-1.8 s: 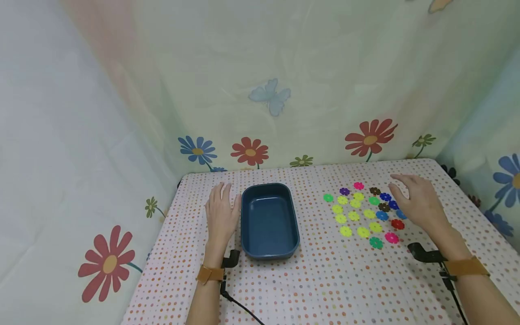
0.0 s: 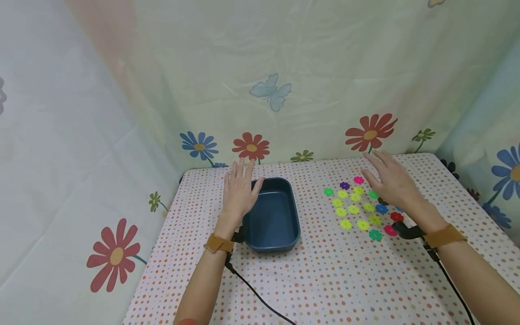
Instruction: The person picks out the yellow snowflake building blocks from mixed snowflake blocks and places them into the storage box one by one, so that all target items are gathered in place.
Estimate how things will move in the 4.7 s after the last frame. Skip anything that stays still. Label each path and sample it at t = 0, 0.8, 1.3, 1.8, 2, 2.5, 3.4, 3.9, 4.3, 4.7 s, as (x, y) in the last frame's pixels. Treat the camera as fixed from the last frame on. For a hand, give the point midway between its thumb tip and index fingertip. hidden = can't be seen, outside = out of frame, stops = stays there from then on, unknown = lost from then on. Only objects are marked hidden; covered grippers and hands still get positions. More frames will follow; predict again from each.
left hand: (269, 169) (250, 184) (253, 192) stops
right hand: (375, 164) (389, 163) (402, 168) (409, 171) (409, 174) (402, 183) (386, 197) (381, 200) stops

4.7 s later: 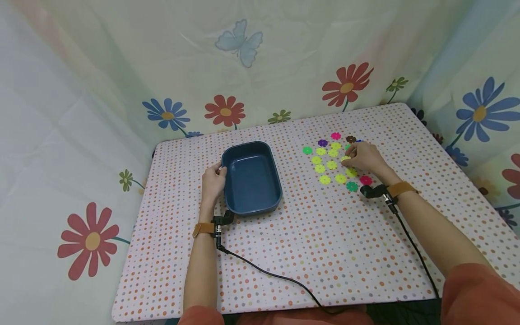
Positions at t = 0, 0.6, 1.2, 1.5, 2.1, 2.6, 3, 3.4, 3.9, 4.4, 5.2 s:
yellow snowflake block: (345, 160) (347, 160) (349, 160) (345, 155) (316, 148) (283, 152) (259, 164) (246, 176) (240, 193) (242, 201) (244, 204)
right hand: (356, 159) (360, 157) (363, 155) (360, 151) (331, 144) (298, 149) (274, 160) (261, 172) (254, 188) (256, 194) (256, 198)

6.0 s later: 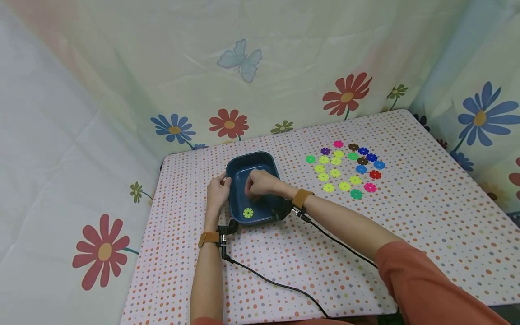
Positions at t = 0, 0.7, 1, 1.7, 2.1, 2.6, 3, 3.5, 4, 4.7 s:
right hand: (259, 195) (268, 182) (274, 176) (295, 165) (308, 161) (325, 156) (339, 152) (353, 152) stops

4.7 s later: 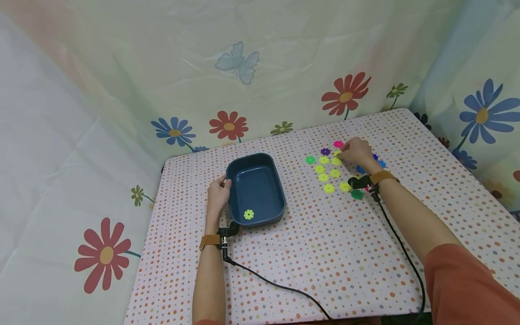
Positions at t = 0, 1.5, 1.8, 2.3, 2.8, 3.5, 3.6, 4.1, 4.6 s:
yellow snowflake block: (338, 153) (342, 151) (340, 150) (322, 149) (288, 154) (256, 173) (253, 175) (244, 188) (245, 199)
right hand: (352, 154) (358, 147) (356, 147) (339, 146) (303, 150) (271, 169) (268, 171) (260, 184) (260, 194)

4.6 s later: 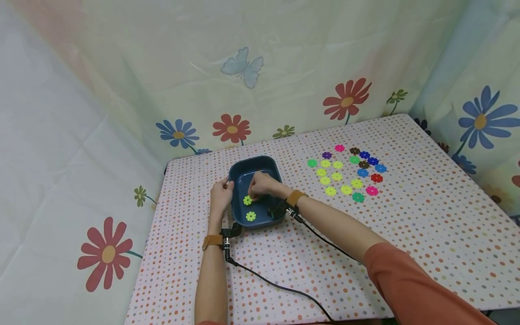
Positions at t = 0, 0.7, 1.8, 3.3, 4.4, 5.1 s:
right hand: (262, 196) (261, 200) (259, 193) (295, 164) (345, 155) (351, 162)

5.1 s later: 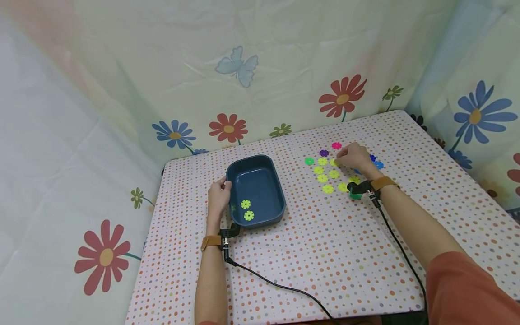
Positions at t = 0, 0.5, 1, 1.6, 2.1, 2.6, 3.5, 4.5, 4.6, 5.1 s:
yellow snowflake block: (335, 162) (335, 162) (334, 161) (336, 160) (337, 161) (333, 158) (281, 159) (244, 181) (243, 183) (243, 191)
right hand: (349, 160) (346, 161) (347, 160) (350, 157) (352, 157) (349, 155) (296, 156) (260, 177) (258, 179) (258, 187)

